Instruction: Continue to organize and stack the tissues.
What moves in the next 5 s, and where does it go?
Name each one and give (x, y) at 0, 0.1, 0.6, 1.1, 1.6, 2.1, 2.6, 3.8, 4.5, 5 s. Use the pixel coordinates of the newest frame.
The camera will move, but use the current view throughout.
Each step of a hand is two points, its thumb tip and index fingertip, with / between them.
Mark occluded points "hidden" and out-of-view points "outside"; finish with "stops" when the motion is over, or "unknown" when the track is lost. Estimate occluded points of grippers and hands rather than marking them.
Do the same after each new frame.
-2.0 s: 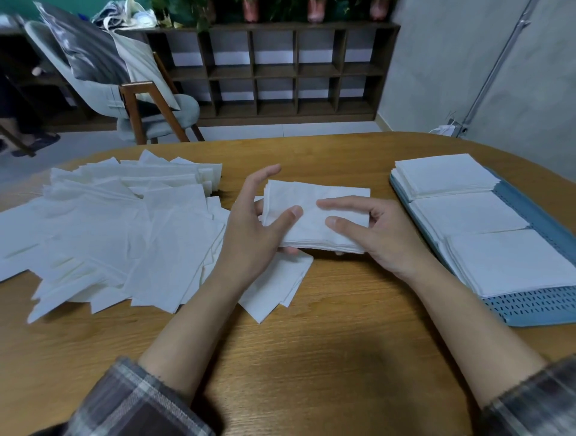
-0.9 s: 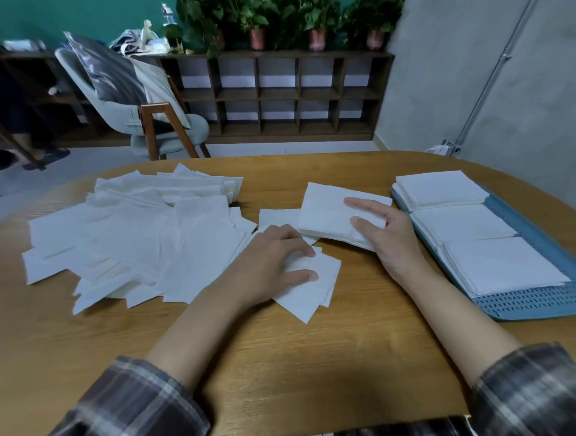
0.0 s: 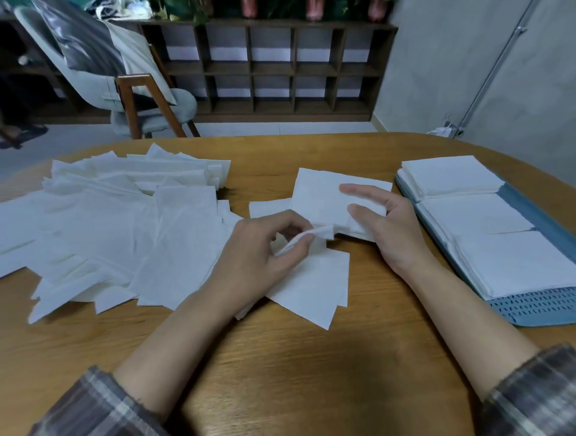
stack of white tissues: (340, 203) (341, 202) (322, 208) (324, 218) (319, 221) (321, 223) (309, 226) (347, 197) (318, 219) (316, 222)
white tissue: (304, 239) (305, 220) (315, 231) (313, 205) (317, 215) hidden hidden hidden hidden hidden
white tissue: hidden hidden hidden hidden hidden hidden (278, 260) (290, 237) (312, 214) (317, 218)
left hand: (309, 236)/(310, 238) (298, 220)/(302, 222) (301, 220)/(303, 215) (276, 205)/(280, 207) (286, 218)/(263, 236) (279, 219)/(271, 235) (291, 212)/(270, 172) (276, 229)/(290, 231) (280, 210)/(267, 200) (288, 215)/(292, 208)
right hand: (352, 206)/(342, 187) (351, 206)/(341, 187) (325, 223)/(322, 219) (348, 206)/(337, 195) (337, 212)/(330, 184) (332, 207)/(350, 158) (333, 217)/(331, 174) (356, 202)/(347, 186) (335, 209)/(331, 187) (322, 217)/(341, 160)

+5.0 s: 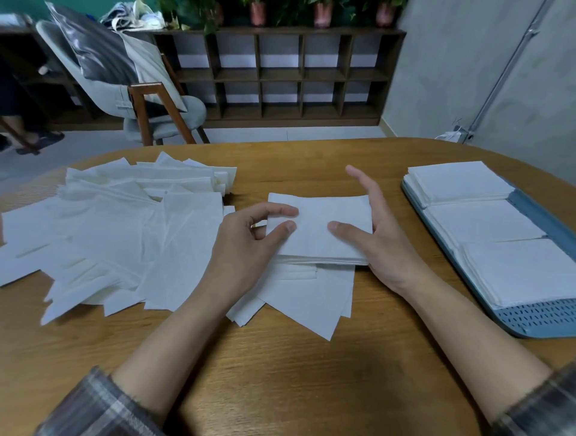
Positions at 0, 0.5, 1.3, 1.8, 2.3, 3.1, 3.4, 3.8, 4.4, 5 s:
stack of white tissues: (320, 228) (320, 227) (320, 219) (346, 207) (332, 207) (336, 221) (317, 232) (313, 232) (317, 226) (343, 213)
white tissue: (288, 266) (288, 266) (288, 266) (287, 246) (296, 241) (296, 214) (311, 230) hidden hidden hidden
left hand: (291, 221)/(296, 214) (296, 218)/(278, 184) (290, 218)/(273, 180) (311, 272)/(305, 250) (307, 234)/(310, 230) (274, 206)/(264, 192) (287, 218)/(295, 210) (295, 222)/(297, 210) (292, 205)/(287, 184) (304, 253)/(297, 221)
right hand: (325, 223)/(344, 167) (329, 222)/(354, 166) (334, 227)/(323, 211) (356, 213)/(345, 193) (336, 219)/(329, 201) (345, 212)/(339, 211) (329, 223)/(324, 189) (321, 230)/(338, 168) (330, 222)/(346, 165) (353, 215)/(341, 194)

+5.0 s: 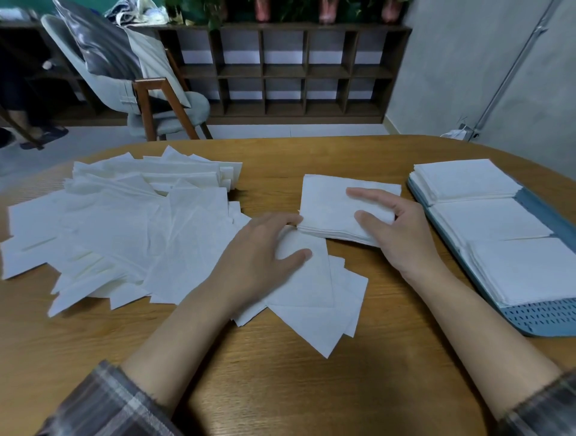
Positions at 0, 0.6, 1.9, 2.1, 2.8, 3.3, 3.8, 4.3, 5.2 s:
stack of white tissues: (348, 209) (354, 205) (324, 223) (317, 226) (328, 217) (315, 220) (344, 211) (340, 211) (337, 210)
white tissue: (301, 271) (299, 268) (316, 217) hidden hidden hidden hidden hidden hidden
white tissue: (319, 320) (319, 320) (319, 320) (319, 320) (319, 320) (319, 320) (314, 303) (315, 302) (318, 274)
left hand: (309, 249)/(302, 217) (293, 237)/(295, 235) (288, 212)/(295, 202) (293, 214)/(300, 205) (276, 192)/(279, 197) (292, 214)/(277, 171) (319, 287)/(318, 264) (320, 275)/(309, 266) (309, 242)/(309, 241)
right hand: (359, 212)/(348, 191) (364, 209)/(352, 187) (341, 216)/(342, 180) (330, 227)/(341, 168) (347, 215)/(363, 152) (332, 224)/(322, 188) (353, 214)/(342, 199) (348, 212)/(337, 200) (351, 201)/(335, 202)

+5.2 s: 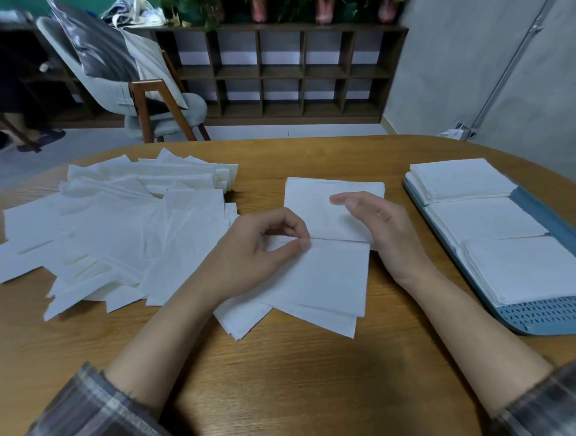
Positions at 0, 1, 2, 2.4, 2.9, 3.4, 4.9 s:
stack of white tissues: (333, 210) (317, 223) (312, 224) (341, 210) (342, 209) (324, 217) (316, 223)
white tissue: (313, 275) (316, 218) hidden hidden hidden hidden hidden
white tissue: (320, 317) (320, 317) (320, 317) (320, 317) (305, 292) (315, 246) hidden
left hand: (305, 243)/(305, 242) (284, 209)/(287, 204) (291, 221)/(286, 176) (300, 246)/(298, 206) (304, 262)/(304, 257) (299, 224)/(294, 223) (296, 222)/(289, 178)
right hand: (346, 201)/(330, 203) (332, 216)/(348, 162) (323, 227)/(315, 189) (349, 211)/(340, 190) (351, 209)/(342, 189) (348, 200)/(324, 215) (330, 220)/(338, 169)

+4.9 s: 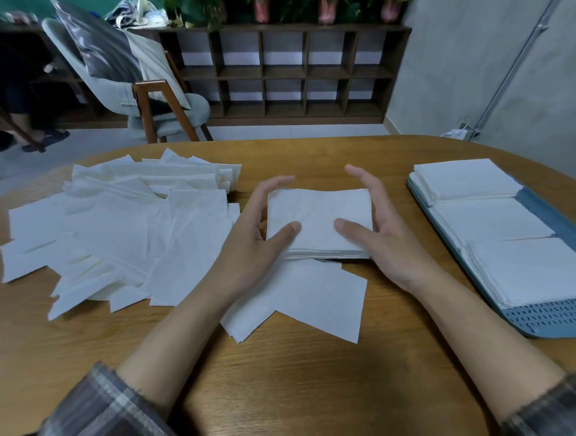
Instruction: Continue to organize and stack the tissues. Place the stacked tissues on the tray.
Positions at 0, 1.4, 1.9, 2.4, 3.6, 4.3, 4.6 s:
stack of white tissues: (320, 224) (342, 211) (331, 221) (318, 233) (317, 225) (319, 225) (351, 226)
white tissue: (317, 297) (324, 265) (320, 231) (317, 230) hidden hidden hidden
left hand: (300, 222)/(293, 179) (310, 237)/(308, 238) (297, 221)/(300, 212) (296, 219)/(302, 214) (305, 227)/(278, 167) (286, 213)/(286, 186) (303, 216)/(312, 200)
right hand: (334, 220)/(342, 169) (358, 195)/(341, 195) (341, 214)/(333, 198) (327, 226)/(341, 166) (329, 229)/(355, 163) (343, 230)/(335, 204) (363, 222)/(352, 198)

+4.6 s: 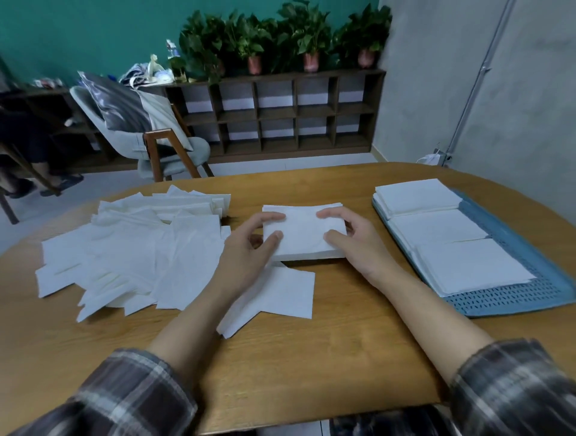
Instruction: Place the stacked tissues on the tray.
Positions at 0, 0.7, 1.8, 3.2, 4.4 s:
stack of white tissues: (304, 232) (444, 211) (431, 218) stops
white tissue: (279, 289) (279, 289) (279, 289) (268, 282) (254, 243)
left hand: (277, 230)/(284, 217) (414, 209)/(417, 196) (432, 225)/(412, 200) (264, 297)/(260, 267) (246, 234)/(243, 219)
right hand: (326, 233)/(316, 215) (465, 209)/(451, 190) (440, 215)/(435, 194) (278, 276)/(270, 257) (275, 236)/(273, 208)

